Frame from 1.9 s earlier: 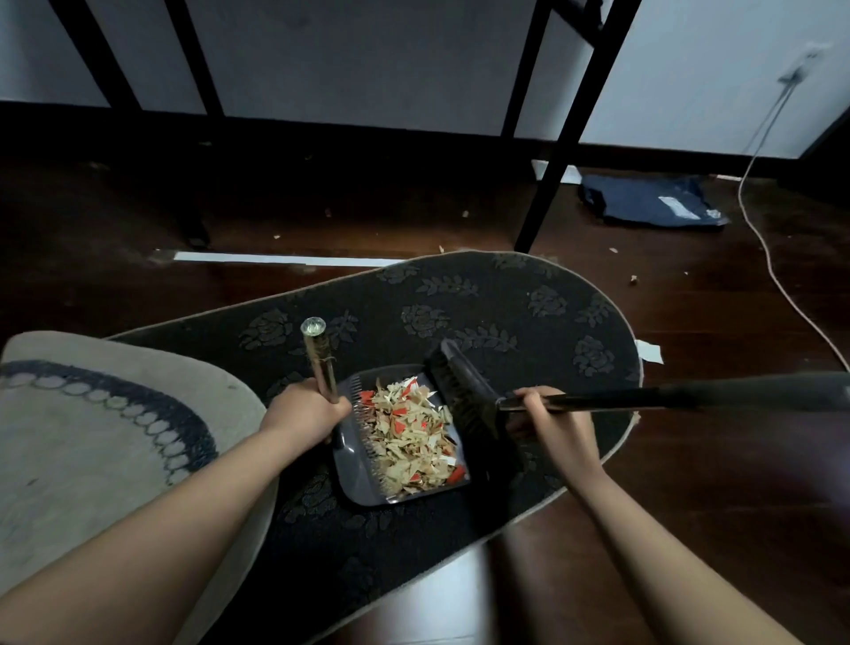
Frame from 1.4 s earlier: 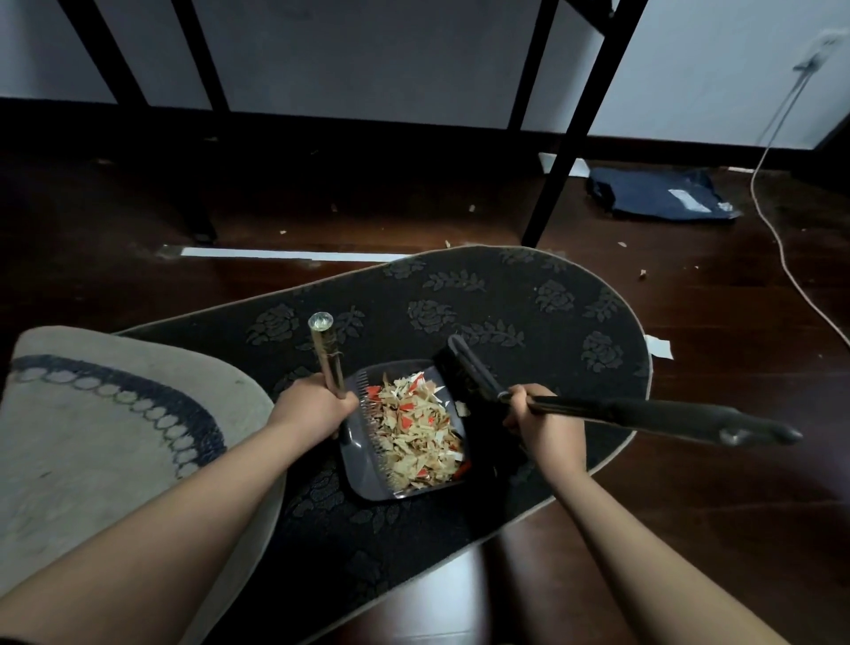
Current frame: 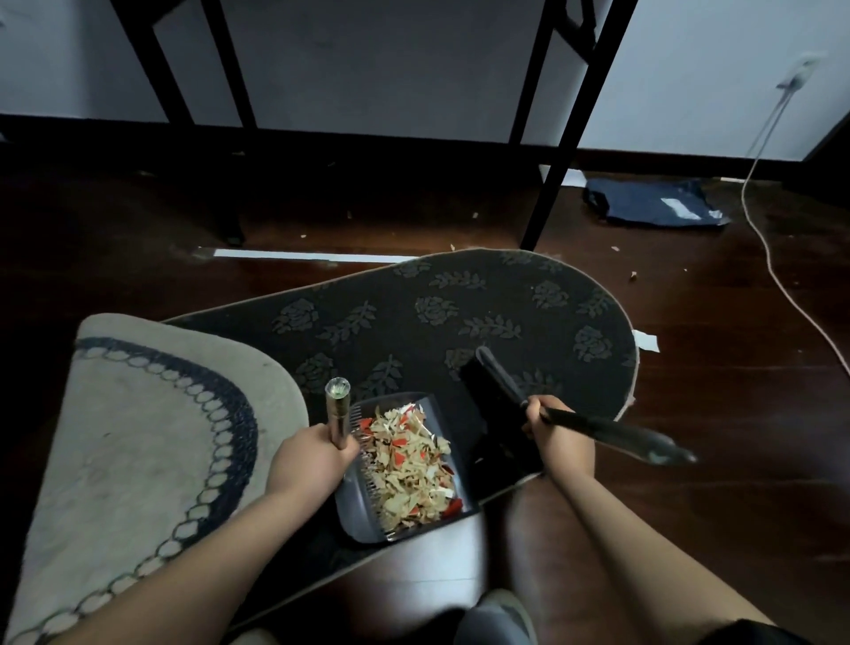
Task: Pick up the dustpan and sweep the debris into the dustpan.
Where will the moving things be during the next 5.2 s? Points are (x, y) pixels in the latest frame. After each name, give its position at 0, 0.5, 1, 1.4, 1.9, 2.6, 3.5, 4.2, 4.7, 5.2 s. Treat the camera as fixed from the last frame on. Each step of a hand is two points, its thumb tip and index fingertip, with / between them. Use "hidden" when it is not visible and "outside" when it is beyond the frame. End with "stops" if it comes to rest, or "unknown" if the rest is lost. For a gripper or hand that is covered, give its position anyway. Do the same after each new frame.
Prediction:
gray dustpan with metal handle: (394, 467) (393, 473) (388, 472) (390, 473) (387, 474) (386, 476) (385, 475) (386, 461) (384, 437) (378, 434)
gray broom: (558, 418) (569, 415) (543, 431) (571, 408) (561, 421) (551, 416) (532, 398) (551, 400) (587, 330) (591, 330)
pile of beige and red scraps: (408, 467) (402, 471) (402, 471) (402, 471) (402, 471) (402, 471) (402, 471) (400, 457) (397, 428) (393, 426)
left hand: (351, 430)/(340, 457) (345, 440)/(334, 472) (337, 446)/(329, 481) (338, 448)/(331, 479) (337, 448)/(328, 480) (335, 450)/(325, 481) (333, 451)/(323, 481) (333, 441)/(327, 472) (316, 411)/(313, 445) (300, 414)/(306, 453)
right hand: (532, 402)/(521, 409) (521, 405)/(507, 413) (507, 427)/(496, 434) (531, 402)/(523, 413) (510, 413)/(499, 419) (504, 415)/(493, 424) (505, 394)/(502, 411) (498, 392)/(489, 406) (519, 325)/(503, 337) (506, 326)/(493, 340)

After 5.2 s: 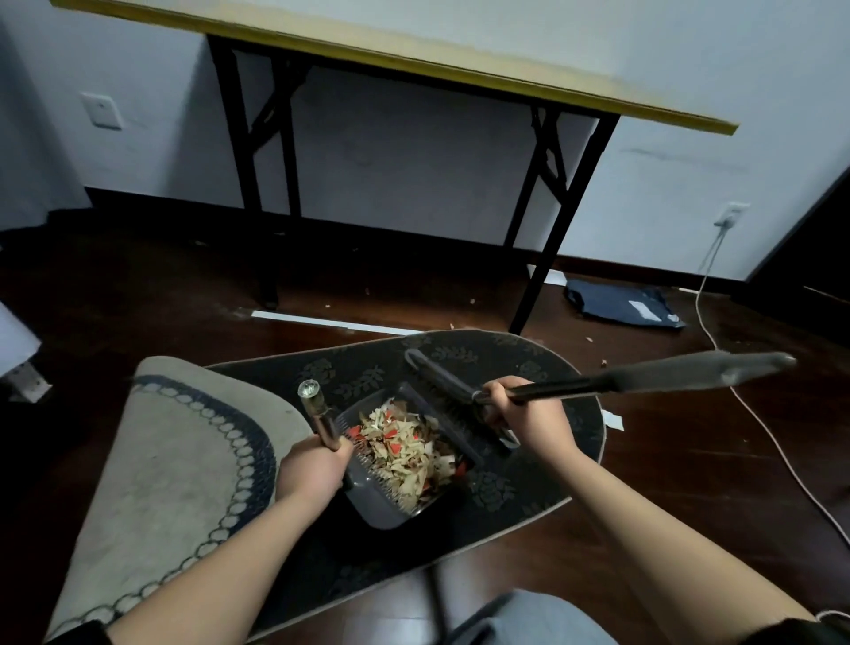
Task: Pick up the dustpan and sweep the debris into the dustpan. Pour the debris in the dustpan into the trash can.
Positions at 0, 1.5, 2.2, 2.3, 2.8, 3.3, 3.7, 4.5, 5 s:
gray dustpan with metal handle: (396, 456) (363, 448) (362, 449) (362, 449) (366, 413) (302, 378) (140, 403) hidden hidden
gray broom: (545, 390) (479, 400) (474, 406) (480, 403) (495, 356) (476, 283) (357, 234) outside outside
pile of beige and red scraps: (405, 453) (373, 447) (370, 450) (371, 449) (377, 413) (323, 374) (176, 391) outside hidden
left hand: (343, 436)/(343, 465) (326, 426)/(319, 439) (326, 428)/(319, 444) (325, 429)/(319, 445) (315, 397)/(316, 419) (214, 351)/(226, 385) outside unknown
right hand: (491, 383)/(482, 392) (450, 405)/(443, 414) (444, 410)/(438, 420) (448, 404)/(440, 413) (462, 354)/(453, 366) (430, 287)/(417, 308) (295, 248)/(287, 279) outside unknown

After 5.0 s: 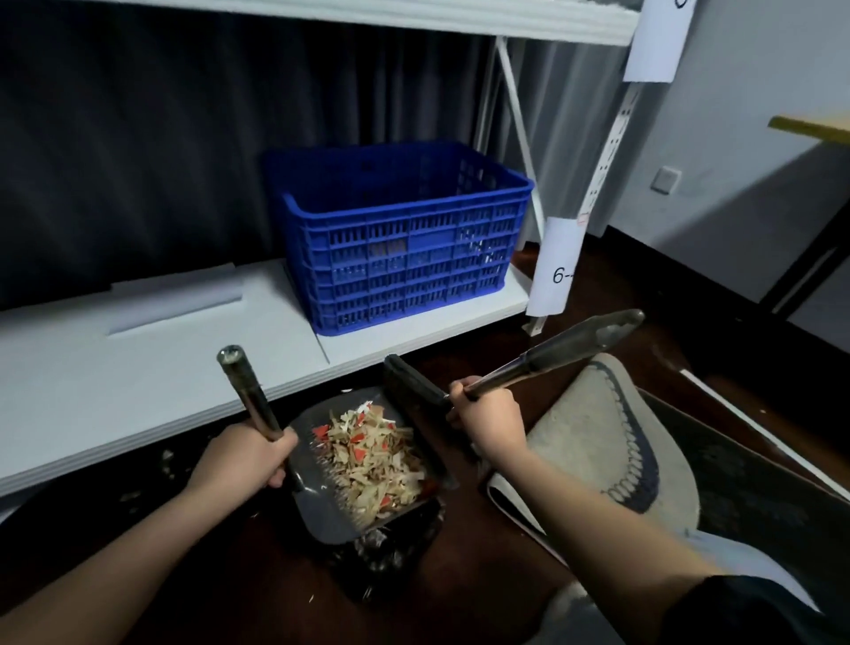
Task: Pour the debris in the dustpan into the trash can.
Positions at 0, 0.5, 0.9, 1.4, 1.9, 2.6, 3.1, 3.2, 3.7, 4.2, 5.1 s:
gray dustpan with metal handle: (356, 465) (308, 528) (317, 519) (323, 516) (318, 522) (311, 515) (308, 524) (299, 526) (314, 531) (313, 535) (356, 481)
gray broom: (498, 379) (472, 413) (474, 421) (473, 424) (478, 426) (471, 426) (475, 427) (475, 422) (478, 426) (470, 407) (503, 344)
pile of beige and red scraps: (371, 461) (324, 525) (328, 514) (345, 506) (371, 500) (380, 499) stops
left hand: (292, 427)/(283, 465) (246, 485)/(232, 529) (274, 460)/(257, 490) (320, 434)/(300, 454) (323, 441)/(306, 457) (324, 420)/(309, 426) (305, 418)/(292, 432) (303, 414)/(292, 427) (310, 429)/(299, 448) (285, 426)/(268, 450) (329, 394)/(322, 422)
right hand: (454, 382)/(448, 400) (425, 421)/(417, 440) (431, 429)/(425, 450) (433, 436)/(429, 457) (440, 436)/(435, 459) (429, 440)/(427, 456) (429, 443)/(429, 455) (433, 442)/(434, 455) (433, 445)/(436, 459) (429, 428)/(435, 446) (453, 371)/(454, 395)

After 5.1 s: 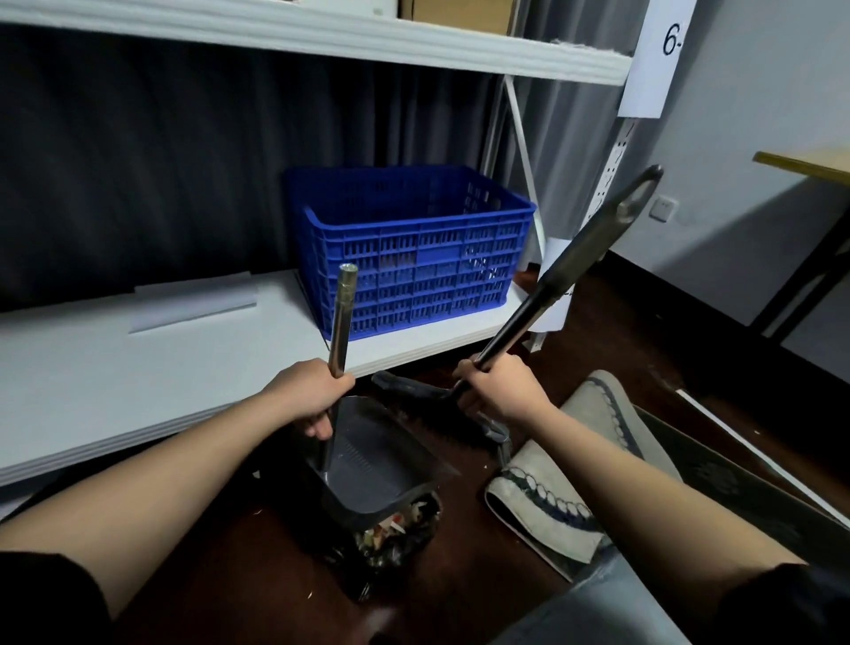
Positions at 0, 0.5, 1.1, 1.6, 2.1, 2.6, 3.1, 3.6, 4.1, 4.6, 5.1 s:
gray dustpan with metal handle: (368, 460) (332, 481) (293, 516) (296, 520) (351, 475) (449, 377) (472, 356) (460, 369) (449, 378) (443, 388) (448, 393)
gray broom: (505, 340) (491, 370) (456, 429) (492, 400) (526, 337) (528, 319) (507, 353) (496, 391) (473, 425) (457, 454) (451, 473)
left hand: (346, 381)/(339, 405) (311, 405)/(303, 428) (292, 431)/(273, 456) (303, 425)/(279, 455) (341, 375)/(323, 399) (427, 338)/(423, 366) (459, 371)/(460, 395) (453, 405)/(460, 429) (438, 415)/(445, 435) (442, 423)/(441, 449) (441, 433)/(442, 449)
right hand: (459, 364)/(459, 386) (450, 385)/(444, 404) (430, 456)/(434, 470) (466, 425)/(468, 440) (486, 360)/(484, 379) (488, 330)/(488, 346) (482, 361)/(479, 361) (474, 394)/(465, 396) (457, 412)/(447, 411) (441, 438)/(446, 439) (438, 471)/(440, 459)

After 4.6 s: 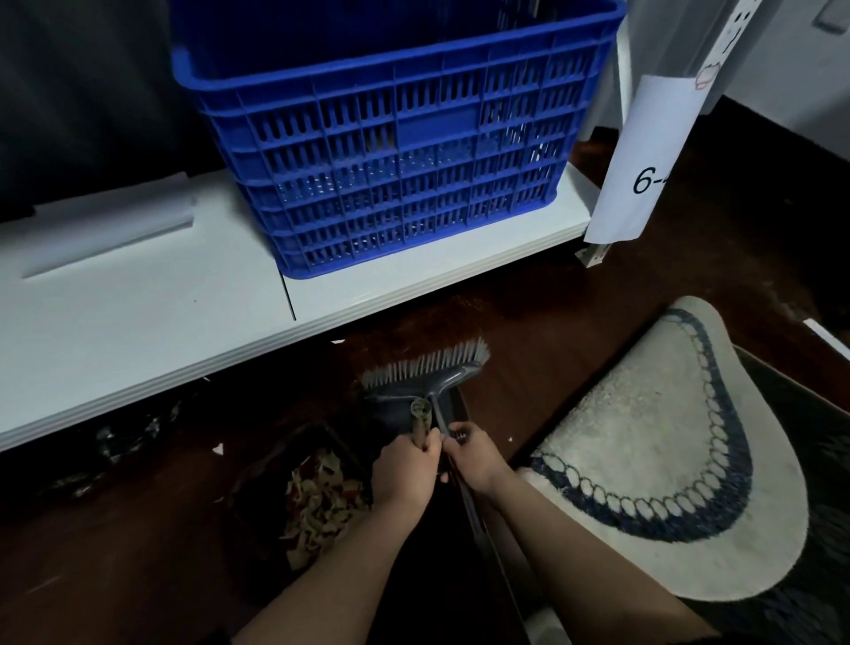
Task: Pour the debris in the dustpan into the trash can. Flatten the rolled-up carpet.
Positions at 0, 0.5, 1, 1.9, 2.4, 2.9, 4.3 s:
gray dustpan with metal handle: (414, 419) (423, 430) (423, 431) outside outside hidden hidden
gray broom: (458, 472) (450, 493) (448, 500) (491, 530) stops
left hand: (436, 425)/(435, 459) (434, 440)/(435, 465) (442, 462)/(429, 460) (586, 485)/(551, 495) outside outside outside
right hand: (438, 438)/(448, 431) (432, 483)/(440, 457) (437, 524)/(458, 479) (645, 506)/(667, 457) outside outside outside

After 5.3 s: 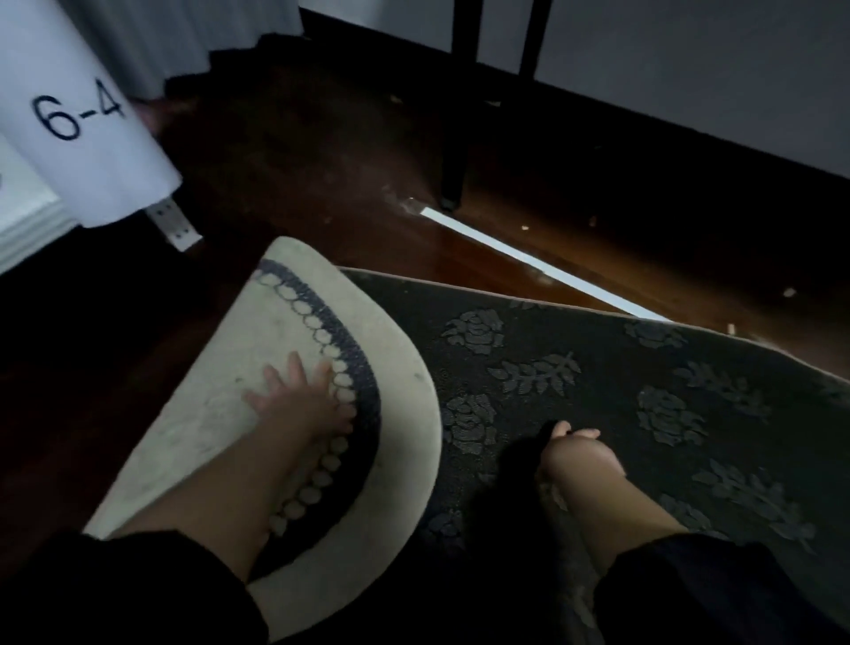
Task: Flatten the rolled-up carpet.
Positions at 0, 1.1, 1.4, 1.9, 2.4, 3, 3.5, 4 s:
dark floral carpet with beige underside: (445, 459) (432, 460) (477, 461) (493, 470) (488, 454) (340, 418) (323, 399) (297, 399)
left hand: (353, 407)/(326, 355) (277, 423)/(244, 364) (347, 432)/(314, 369) (367, 430)/(345, 360) (367, 380)/(347, 342) (278, 385)/(247, 292) (222, 333)/(189, 312) (159, 312)/(139, 296)
right hand: (545, 473)/(567, 418) (400, 422)/(446, 387) (470, 419)/(539, 408) (505, 423)/(537, 432) (456, 359)/(446, 365) (297, 294)/(299, 281) (233, 324)/(263, 284) (245, 382)/(270, 327)

